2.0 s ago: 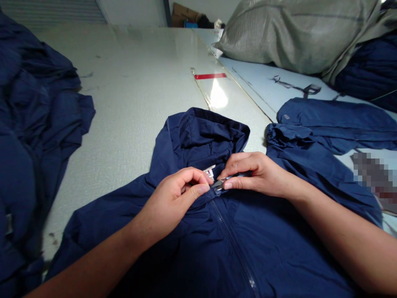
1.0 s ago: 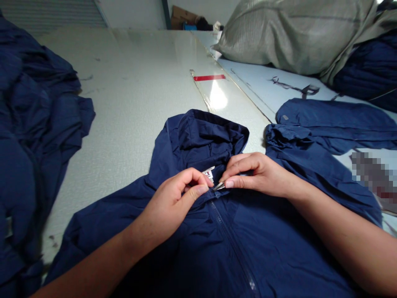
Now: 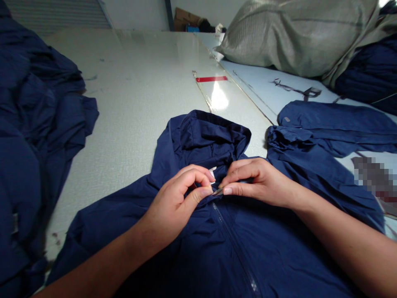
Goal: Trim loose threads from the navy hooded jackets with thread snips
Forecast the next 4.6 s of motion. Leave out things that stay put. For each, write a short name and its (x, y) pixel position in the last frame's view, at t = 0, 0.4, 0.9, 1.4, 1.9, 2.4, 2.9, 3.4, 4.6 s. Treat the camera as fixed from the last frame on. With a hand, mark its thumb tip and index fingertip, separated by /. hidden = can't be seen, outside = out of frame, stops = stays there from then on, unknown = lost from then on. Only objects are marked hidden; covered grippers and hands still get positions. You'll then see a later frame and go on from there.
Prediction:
navy hooded zip jacket: (233, 243) (233, 243) (233, 243) (235, 246) (219, 234) (230, 240) (236, 245) (237, 244) (243, 262)
metal thread snips: (223, 189) (223, 189) (223, 189) (243, 149) (242, 146) (266, 141) (245, 164) (245, 173) (244, 177)
left hand: (210, 185)/(210, 194) (210, 185)/(210, 195) (210, 185)/(210, 196) (189, 161)/(192, 167) (182, 161)/(188, 159) (203, 189)/(210, 193) (206, 211)/(208, 217) (215, 202)/(211, 186) (221, 194)/(214, 182)
right hand: (223, 196)/(220, 195) (223, 194)/(220, 195) (222, 194)/(220, 195) (240, 145)/(233, 151) (241, 144)/(235, 152) (241, 148)/(241, 150) (238, 176)/(237, 177) (241, 180)/(241, 182) (238, 192)/(225, 173)

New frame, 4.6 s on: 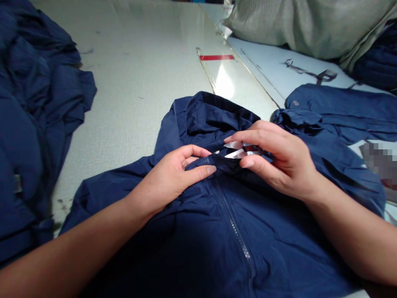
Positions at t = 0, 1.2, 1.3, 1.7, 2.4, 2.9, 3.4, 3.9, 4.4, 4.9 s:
navy hooded zip jacket: (236, 230) (232, 226) (232, 226) (232, 225) (232, 226) (232, 226) (232, 226) (228, 220) stops
metal thread snips: (243, 150) (228, 163) (228, 163) (228, 163) (225, 160) (227, 161) (227, 157) (227, 153) (240, 146) (229, 162)
right hand: (236, 164)/(223, 147) (226, 174)/(219, 162) (226, 173)/(219, 163) (226, 172)/(219, 164) (224, 170)/(217, 164) (225, 172)/(217, 162) (225, 166)/(218, 159) (219, 167)/(220, 152) (223, 161)/(225, 156) (224, 173)/(228, 168)

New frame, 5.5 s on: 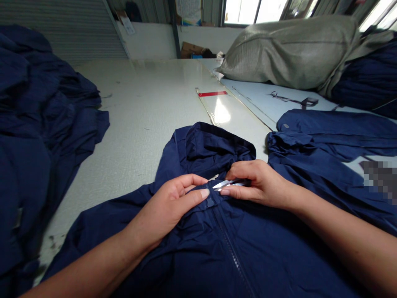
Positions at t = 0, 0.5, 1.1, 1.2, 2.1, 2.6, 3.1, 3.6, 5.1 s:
navy hooded zip jacket: (232, 254) (234, 254) (234, 254) (234, 254) (238, 261) (231, 245) (230, 245) (229, 255) (227, 265)
metal thread snips: (228, 185) (227, 184) (227, 177) (240, 160) (247, 172) (255, 147) (255, 148) (237, 173) (227, 183)
left hand: (215, 191)/(214, 190) (214, 190)/(217, 186) (216, 190)/(216, 186) (214, 187)/(216, 184) (210, 188)/(214, 180) (195, 173)/(193, 179) (199, 170)/(200, 174) (211, 182)/(213, 176) (207, 191)/(210, 191)
right hand: (223, 195)/(227, 191) (222, 195)/(227, 192) (223, 179)/(224, 178) (229, 166)/(227, 172) (240, 196)/(238, 185) (240, 154)/(240, 155) (241, 150)/(238, 151) (219, 185)/(213, 166) (223, 195)/(229, 184)

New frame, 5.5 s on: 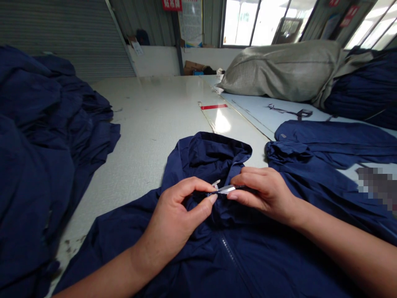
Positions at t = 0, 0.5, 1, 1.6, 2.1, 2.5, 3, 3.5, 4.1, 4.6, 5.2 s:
navy hooded zip jacket: (233, 261) (234, 260) (237, 263) (237, 265) (238, 265) (237, 266) (237, 266) (236, 268) (234, 257) (234, 249) (236, 249)
metal thread snips: (230, 189) (229, 189) (231, 188) (232, 185) (231, 187) (229, 193) (229, 192) (244, 175) (255, 160) (255, 158) (231, 171)
left hand: (214, 196)/(218, 195) (214, 197)/(217, 198) (212, 182)/(209, 179) (211, 181)/(209, 178) (212, 185)/(211, 180) (214, 186)/(213, 181) (215, 187)/(213, 182) (201, 171)/(215, 179) (180, 154)/(191, 165) (178, 157)/(184, 157) (179, 172)/(169, 154)
right hand: (229, 197)/(231, 192) (228, 197)/(231, 193) (228, 196)/(232, 191) (228, 195)/(233, 190) (227, 199)/(233, 192) (227, 200)/(233, 196) (228, 199)/(234, 198) (230, 180)/(228, 173) (238, 163)/(240, 164) (239, 160)/(242, 163) (237, 174)/(223, 166)

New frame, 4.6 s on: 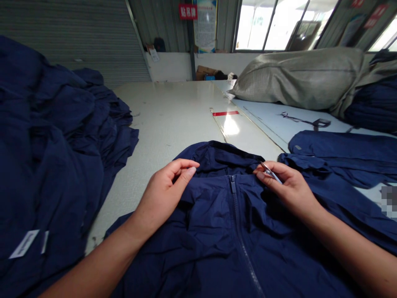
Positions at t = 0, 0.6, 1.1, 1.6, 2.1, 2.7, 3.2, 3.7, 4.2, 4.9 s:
navy hooded zip jacket: (249, 265) (247, 261) (262, 296) (240, 248) (229, 216) (236, 215) (249, 238) (246, 228) (274, 276) (261, 256)
metal thread snips: (270, 173) (243, 181) (248, 192) (238, 163) (228, 140) (277, 213) (324, 281) (304, 260) outside outside
left hand: (197, 168)/(200, 168) (192, 179)/(184, 160) (191, 269)/(182, 220) (192, 187)/(183, 167) (186, 155)/(183, 144) (202, 264)/(204, 219) outside outside/(194, 261) outside outside
right hand: (255, 175)/(256, 176) (249, 185)/(235, 176) (253, 197)/(240, 192) (239, 166)/(231, 158) (227, 146)/(226, 140) (277, 217)/(259, 201) (323, 288)/(292, 255) (306, 265)/(282, 237) outside outside

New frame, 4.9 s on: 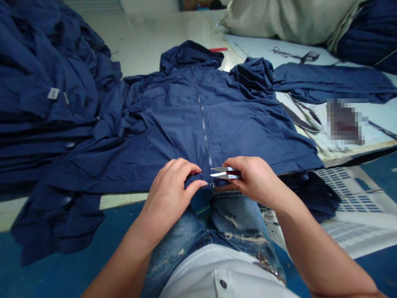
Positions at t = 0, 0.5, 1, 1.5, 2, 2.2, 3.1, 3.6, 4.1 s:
navy hooded zip jacket: (203, 122) (203, 116) (199, 113) (194, 110) (197, 110) (198, 108) stops
metal thread snips: (226, 173) (250, 156) (231, 166) (217, 187) (215, 162) (215, 166) (213, 167) (215, 167) (212, 169)
left hand: (205, 182)/(201, 174) (215, 168)/(205, 169) (205, 150)/(198, 156) (204, 163)/(196, 161) (201, 158)/(197, 147) stops
right hand: (230, 177)/(225, 177) (235, 152)/(230, 162) (212, 177)/(218, 164) (201, 182)/(204, 174) (215, 170)/(209, 153) (209, 176)/(213, 163) (210, 161)/(206, 167) (212, 171)/(211, 168) (207, 172)/(212, 173)

